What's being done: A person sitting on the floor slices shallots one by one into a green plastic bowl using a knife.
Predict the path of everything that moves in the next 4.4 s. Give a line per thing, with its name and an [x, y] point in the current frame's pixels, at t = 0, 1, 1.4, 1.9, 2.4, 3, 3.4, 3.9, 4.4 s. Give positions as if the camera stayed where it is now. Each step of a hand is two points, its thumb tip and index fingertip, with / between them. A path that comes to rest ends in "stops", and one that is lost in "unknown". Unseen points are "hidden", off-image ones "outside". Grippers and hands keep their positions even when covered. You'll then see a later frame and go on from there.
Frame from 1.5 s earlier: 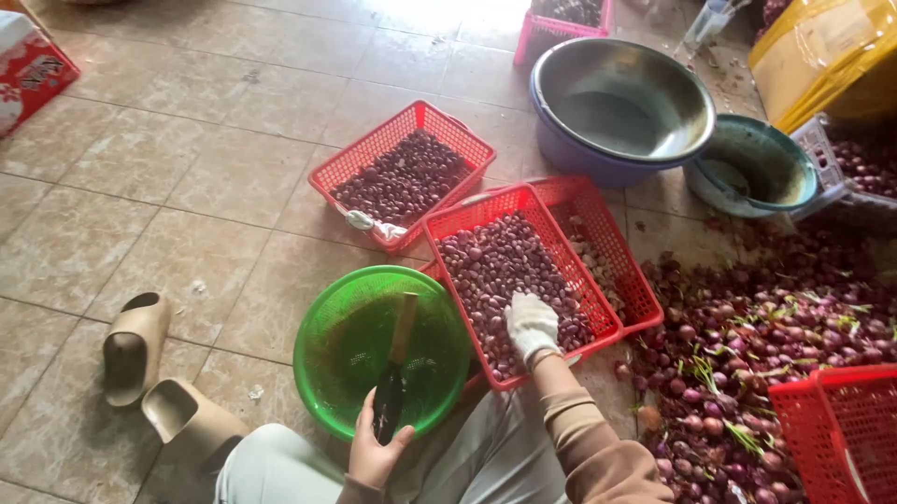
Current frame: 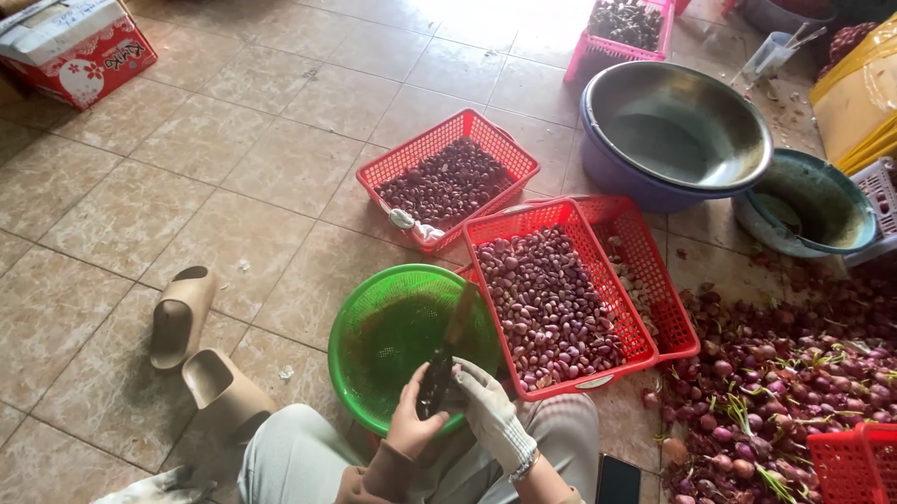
black slicing knife with wooden handle: [443, 356] [463, 351] [452, 334] [450, 330] [452, 330] [452, 324] [457, 328] [440, 309] [397, 261]
small purple shallot: [455, 371] [445, 360] [441, 356] [439, 359] [443, 357] [444, 349] [445, 350] hidden hidden
left hand: [442, 419]/[427, 366] [434, 408]/[432, 352] [429, 389]/[424, 338] [426, 382]/[423, 333] [424, 381]/[424, 332] [423, 372]/[425, 326] [424, 371]/[431, 326] [400, 338]/[415, 301] [358, 290]/[375, 242]
right hand: [461, 377]/[450, 360] [457, 353]/[445, 351] [446, 340]/[445, 370] [446, 331]/[445, 361] [450, 332]/[441, 328] [450, 324]/[444, 345] [457, 327]/[449, 337] [430, 351]/[455, 315] [500, 303]/[495, 281]

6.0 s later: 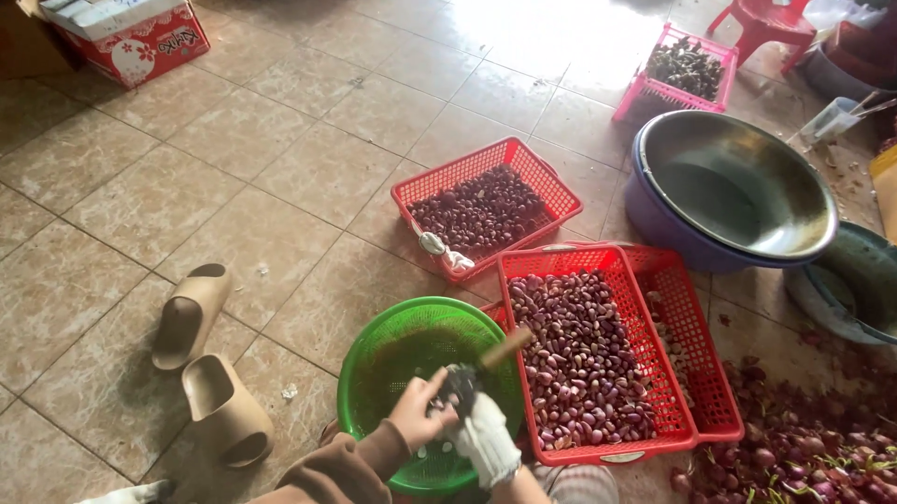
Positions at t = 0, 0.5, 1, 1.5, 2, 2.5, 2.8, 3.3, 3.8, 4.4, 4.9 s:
black slicing knife with wooden handle: [474, 374] [465, 364] [474, 370] [480, 375] [473, 360] [468, 355] [469, 355] [470, 358] stops
left hand: [450, 415]/[442, 370] [452, 411]/[442, 369] [454, 412]/[446, 369] [454, 416]/[448, 370] [430, 407]/[446, 355] stops

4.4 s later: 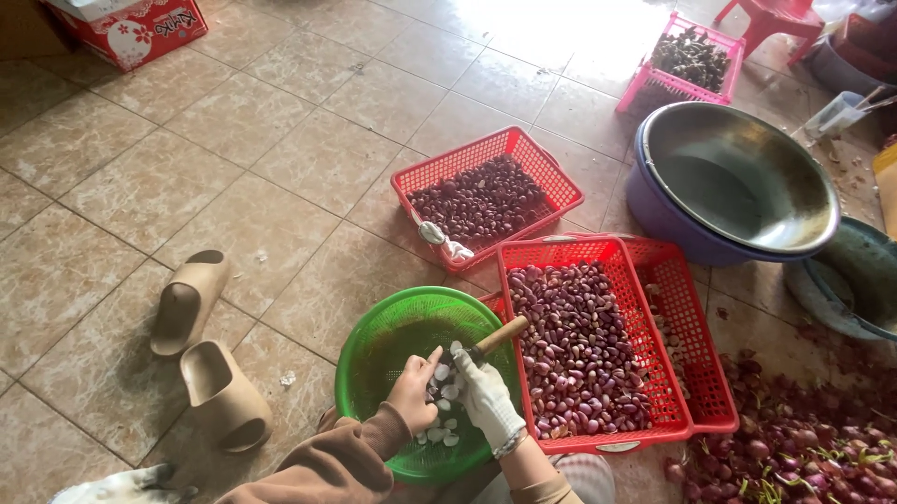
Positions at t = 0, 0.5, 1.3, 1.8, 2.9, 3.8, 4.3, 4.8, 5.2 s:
black slicing knife with wooden handle: [471, 354] [470, 356] [440, 328] [434, 322] [456, 338] [469, 364] [470, 352] stops
small purple shallot: hidden hidden hidden [536, 270] hidden hidden [452, 381] stops
left hand: [424, 403]/[441, 349] [422, 404]/[442, 350] [410, 381]/[407, 328] [410, 380]/[403, 329] [449, 391]/[436, 345] [447, 411]/[440, 362] [426, 402]/[441, 349] stops
right hand: [462, 354]/[452, 354] [464, 357]/[455, 364] [537, 293]/[541, 276] [535, 274]/[534, 265] [461, 419]/[450, 412] [458, 374]/[448, 371] [465, 362]/[452, 369] [464, 356]/[454, 358] [464, 363]/[455, 351]

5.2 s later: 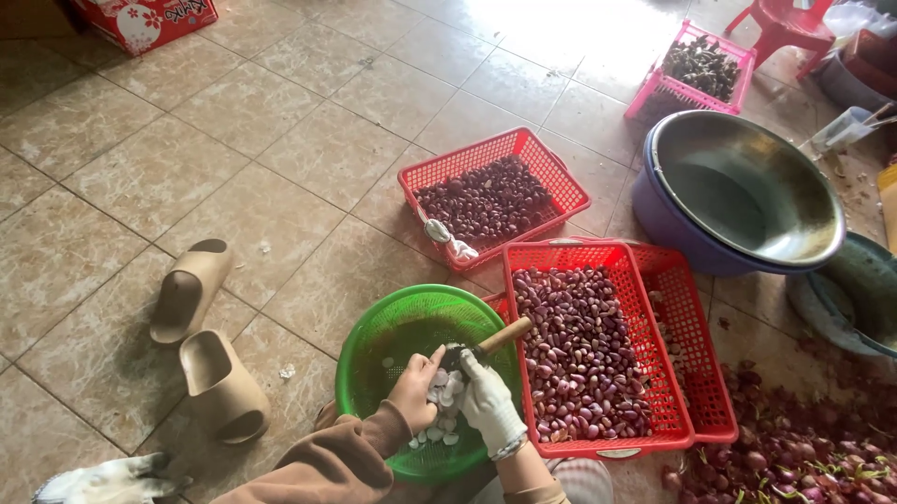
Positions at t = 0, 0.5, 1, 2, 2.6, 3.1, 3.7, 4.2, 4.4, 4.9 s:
black slicing knife with wooden handle: [471, 353] [474, 353] [472, 356] [475, 354] [473, 353] [466, 349] [455, 334] [438, 340] [429, 328] [446, 336]
left hand: [425, 401]/[443, 348] [422, 400]/[445, 348] [423, 400]/[445, 349] [427, 403]/[445, 351] [427, 403]/[444, 349] [424, 410]/[428, 339] [420, 403]/[411, 333] [404, 390]/[407, 330] [403, 382]/[399, 329] [424, 392]/[419, 333]
right hand: [465, 361]/[457, 349] [471, 356]/[459, 360] [472, 359]/[463, 365] [472, 361]/[474, 354] [451, 366]/[453, 378] [459, 369]/[451, 359] [439, 387]/[442, 362] [447, 401]/[449, 373] [534, 352]/[536, 331] [544, 331]/[543, 328]

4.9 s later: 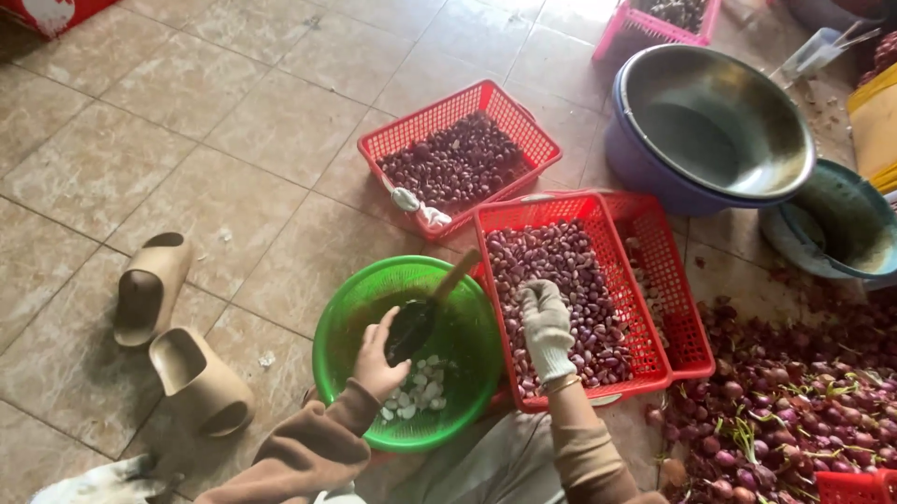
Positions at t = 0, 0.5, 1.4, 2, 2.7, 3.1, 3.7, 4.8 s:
black slicing knife with wooden handle: [426, 308] [424, 305] [478, 332] [469, 325] [466, 321] [461, 323] stops
left hand: [410, 366]/[397, 309] [414, 364]/[399, 308] [445, 378]/[444, 315] [424, 369]/[435, 311] [420, 370]/[432, 312] [416, 371]/[428, 314] stops
right hand: [524, 293]/[522, 290] [520, 322]/[511, 312] [459, 326]/[462, 307] [463, 332]/[453, 323] [460, 326]/[451, 326] [460, 326]/[453, 321] [457, 324]/[449, 339] [448, 349]/[470, 336]

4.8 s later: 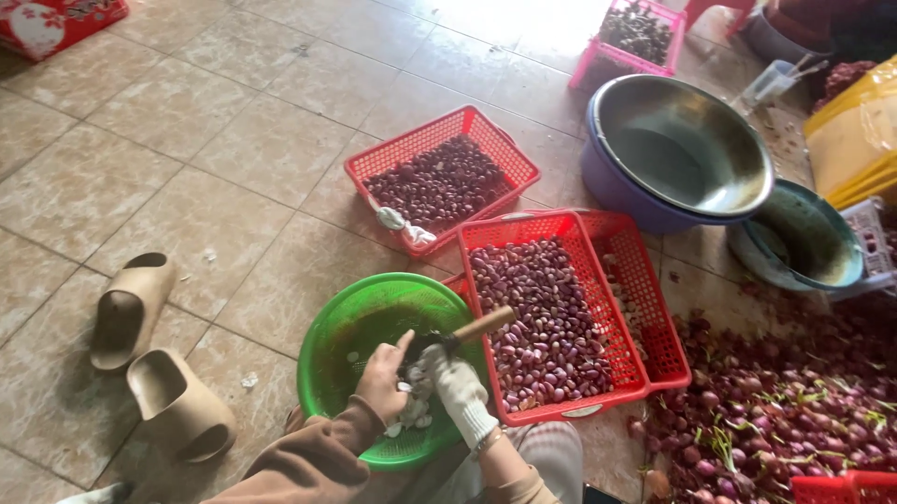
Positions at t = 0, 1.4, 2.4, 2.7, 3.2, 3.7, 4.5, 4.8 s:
black slicing knife with wooden handle: [447, 342] [451, 326] [446, 323] [444, 325] [446, 330] [445, 328] [427, 321] [415, 308]
left hand: [400, 384]/[412, 332] [413, 384]/[417, 322] [406, 377]/[407, 319] [403, 378]/[408, 320] [402, 381]/[413, 327] [404, 382]/[410, 328] [384, 371]/[389, 320] [381, 369]/[378, 314]
right hand: [437, 363]/[458, 350] [446, 347]/[452, 332] [432, 322]/[434, 338] [429, 327]/[439, 351] [440, 340]/[438, 355] [437, 339]/[440, 355] [418, 364]/[431, 352] [521, 318]/[531, 318]

